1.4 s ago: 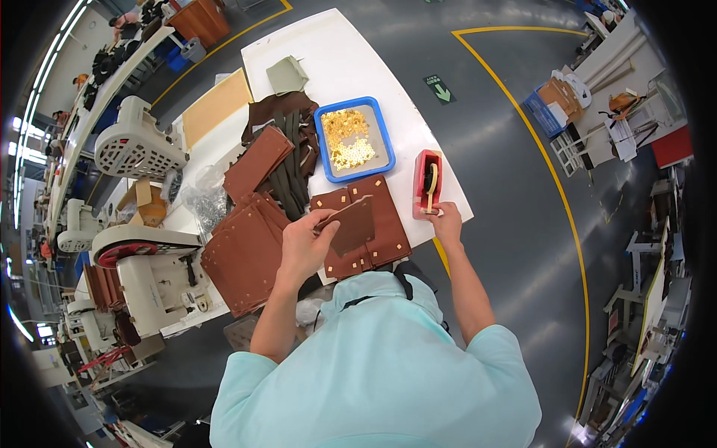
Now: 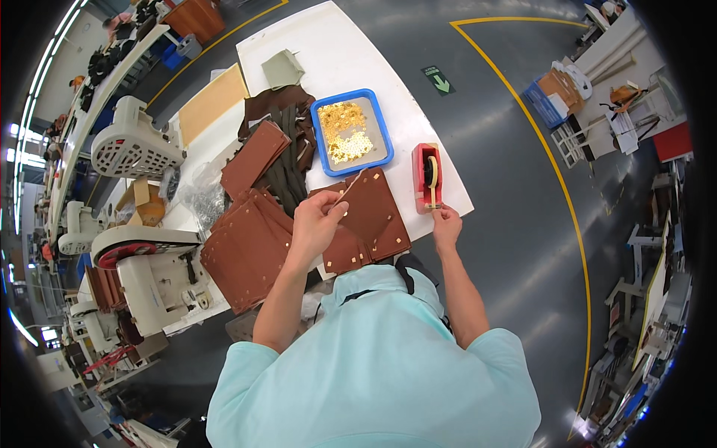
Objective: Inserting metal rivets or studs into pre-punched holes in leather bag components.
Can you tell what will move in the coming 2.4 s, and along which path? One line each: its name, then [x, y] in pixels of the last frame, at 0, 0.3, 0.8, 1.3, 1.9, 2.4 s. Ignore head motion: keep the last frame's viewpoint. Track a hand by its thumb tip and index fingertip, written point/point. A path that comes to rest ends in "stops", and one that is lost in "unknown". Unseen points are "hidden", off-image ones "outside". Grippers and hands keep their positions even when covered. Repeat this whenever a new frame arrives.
brown leather panel with gold studs: [356, 211] [368, 203] [378, 204] [381, 203] [374, 204] [368, 225]
left hand: [345, 205]/[345, 203] [353, 204]/[355, 202] [364, 213]/[365, 208] [365, 214]/[365, 209] [356, 212]/[357, 208] [344, 218]/[349, 203]
right hand: [436, 211]/[436, 214] [422, 210]/[420, 212] [374, 224]/[373, 228] [374, 224]/[373, 226] [379, 220]/[382, 224] [429, 201]/[433, 202]

